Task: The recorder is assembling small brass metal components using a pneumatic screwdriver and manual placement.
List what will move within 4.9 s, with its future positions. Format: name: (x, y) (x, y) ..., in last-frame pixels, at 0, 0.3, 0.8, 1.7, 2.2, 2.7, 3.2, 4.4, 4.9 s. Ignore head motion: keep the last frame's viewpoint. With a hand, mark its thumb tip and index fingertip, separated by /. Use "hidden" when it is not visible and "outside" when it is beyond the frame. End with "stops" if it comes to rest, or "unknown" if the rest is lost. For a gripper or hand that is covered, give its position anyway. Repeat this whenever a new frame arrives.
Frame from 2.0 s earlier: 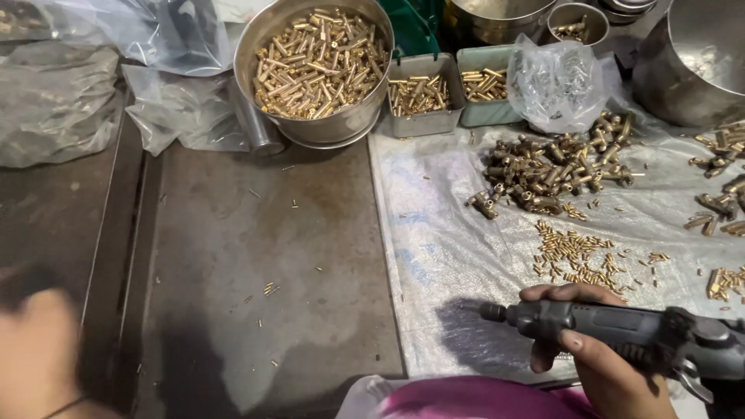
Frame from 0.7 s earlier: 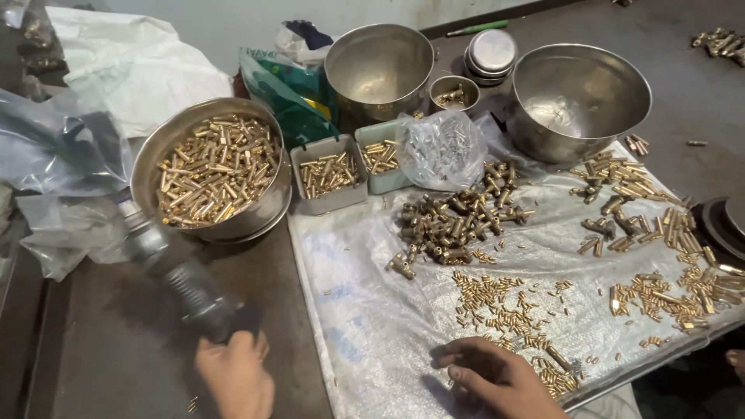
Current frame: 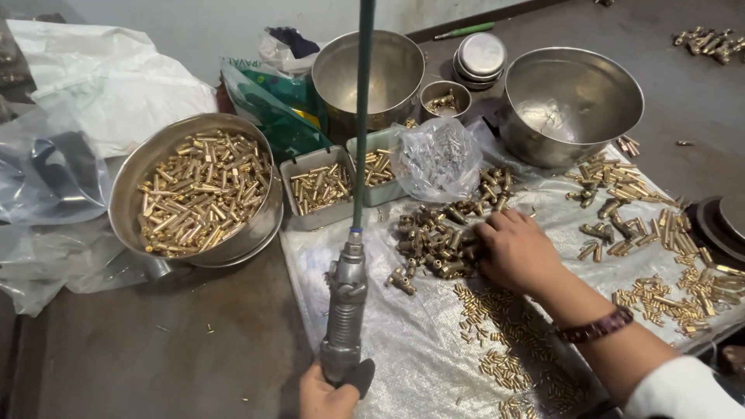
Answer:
grey pneumatic screwdriver with green hose: (346, 314) (333, 311) (328, 312) (351, 312) outside outside outside outside outside
brass valve body: hidden hidden hidden hidden hidden (385, 358) (359, 359) (372, 416) (376, 403)
left hand: (369, 370)/(355, 348) (363, 363)/(350, 353) (359, 372)/(348, 358) (367, 373)/(355, 353) outside/(424, 380) (376, 391)/(371, 365) (387, 372)/(381, 347) (356, 407)/(384, 388) (360, 414)/(389, 386)
right hand: (476, 255)/(476, 227) (487, 286)/(487, 255) (527, 238)/(518, 216) (430, 330)/(421, 271) outside/(450, 395) outside outside outside/(500, 376) outside/(494, 383)

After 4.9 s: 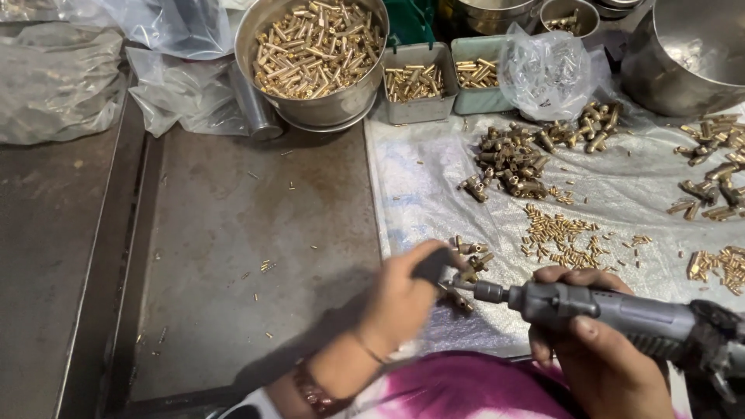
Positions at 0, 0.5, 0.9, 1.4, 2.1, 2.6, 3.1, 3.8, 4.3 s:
grey pneumatic screwdriver with green hose: (623, 317) (570, 355) (551, 388) (634, 361) (617, 353) (606, 350) (581, 380) (590, 389) (585, 375)
brass valve body: (468, 247) (468, 247) (466, 249) (463, 263) (463, 269) (451, 263) (459, 275) (460, 282) hidden
left hand: (430, 282)/(463, 266) (152, 236)/(138, 198) (439, 263)/(445, 248) (462, 228)/(468, 235) (460, 245)/(478, 268) (451, 228)/(474, 261) (458, 252)/(481, 266) (468, 254)/(487, 280) (411, 238)/(427, 246)
right hand: (587, 326)/(577, 277) (509, 365)/(517, 322) (496, 407)/(507, 370) (547, 365)/(575, 319) (542, 353)/(567, 308) (539, 352)/(562, 308) (517, 381)/(541, 339) (523, 391)/(544, 346) (519, 377)/(546, 331)

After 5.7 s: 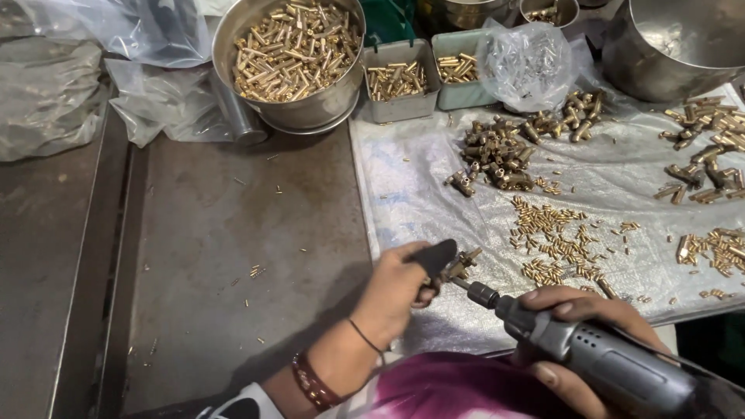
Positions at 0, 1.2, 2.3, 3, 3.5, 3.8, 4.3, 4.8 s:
grey pneumatic screwdriver with green hose: (611, 361) (517, 399) (533, 371) (575, 362) (610, 334) (607, 344) (603, 320) (603, 320)
brass valve body: (436, 279) (428, 298) hidden hidden hidden hidden hidden hidden
brass valve body: (464, 262) (464, 262) (464, 262) (435, 268) (433, 274) (428, 275) (426, 278) (427, 282)
left hand: (440, 257)/(447, 261) (450, 267)/(466, 292) (245, 246)/(250, 211) (444, 245)/(448, 258) (440, 244)/(461, 272) (432, 235)/(461, 268) (431, 249)/(458, 258) (432, 263)/(459, 262)
right hand: (536, 360)/(556, 314) (529, 408)/(505, 380) (511, 366)/(492, 340) (511, 376)/(518, 339) (548, 348)/(562, 297) (540, 354)/(553, 301) (558, 336)/(556, 280) (547, 337)/(544, 285)

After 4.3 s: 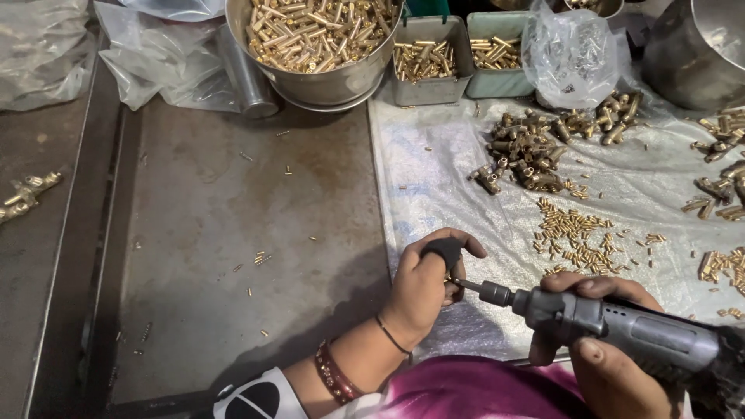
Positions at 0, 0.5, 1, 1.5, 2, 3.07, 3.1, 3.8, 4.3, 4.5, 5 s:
grey pneumatic screwdriver with green hose: (640, 334) (642, 336) (574, 327) (527, 362) (583, 300) (130, 231) (133, 228) (174, 193) (196, 190) (212, 184) (216, 182)
left hand: (450, 244)/(479, 256) (450, 258)/(480, 260) outside (51, 237)/(21, 225) (464, 353)/(484, 286) (214, 245)/(210, 235) (217, 246)/(214, 234) (224, 237)/(223, 228) (229, 223)/(215, 228) (240, 221)/(221, 217) (292, 229)/(301, 201)
right hand: (590, 347)/(588, 287) (579, 348)/(575, 292) (531, 336)/(539, 296) (514, 358)/(503, 334) (558, 310)/(536, 274) (698, 152)/(709, 149) (686, 150)/(694, 145) (600, 125)/(614, 111) (613, 131)/(603, 121) (596, 142)/(590, 132) (558, 198)/(574, 172)

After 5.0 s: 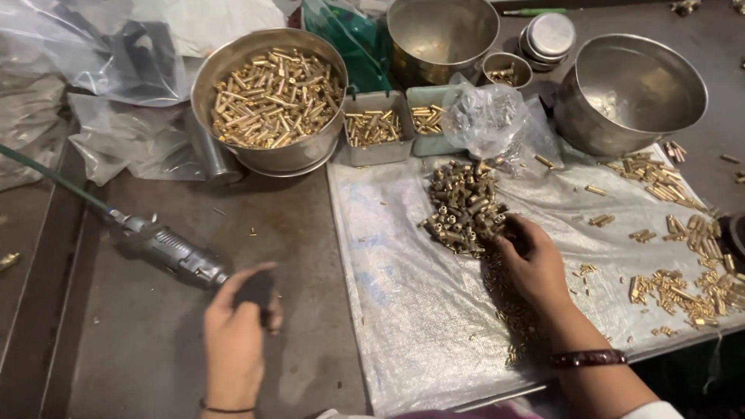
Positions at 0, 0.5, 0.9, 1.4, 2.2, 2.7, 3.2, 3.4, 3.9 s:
brass valve body: hidden (511, 238) (517, 232) (421, 303) (422, 308) (437, 314) (438, 319) (442, 319) (440, 312)
left hand: (255, 296)/(262, 268) (360, 298)/(386, 272) (423, 322)/(436, 311) (428, 324)/(443, 304) (427, 326)/(436, 307) (434, 335)/(442, 313) (437, 339)/(451, 317) (435, 340)/(449, 314) (435, 338)/(447, 311)
right hand: (498, 241)/(509, 217) (506, 248)/(511, 228) (531, 234)/(536, 226) (511, 406)/(487, 378) (532, 330)/(530, 313) (547, 345)/(549, 326) (501, 314)/(501, 280) (482, 310)/(475, 295) (473, 300)/(468, 288)

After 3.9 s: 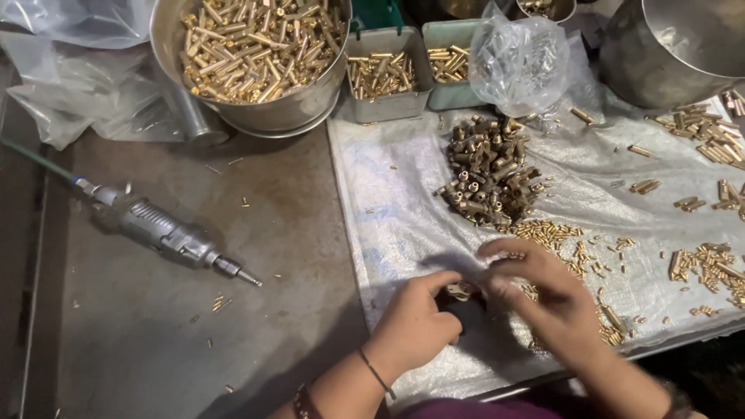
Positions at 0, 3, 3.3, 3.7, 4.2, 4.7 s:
brass valve body: (462, 290) (452, 291) (454, 292) (452, 292) (447, 291) (454, 292)
right hand: (504, 280)/(499, 267) outside unknown

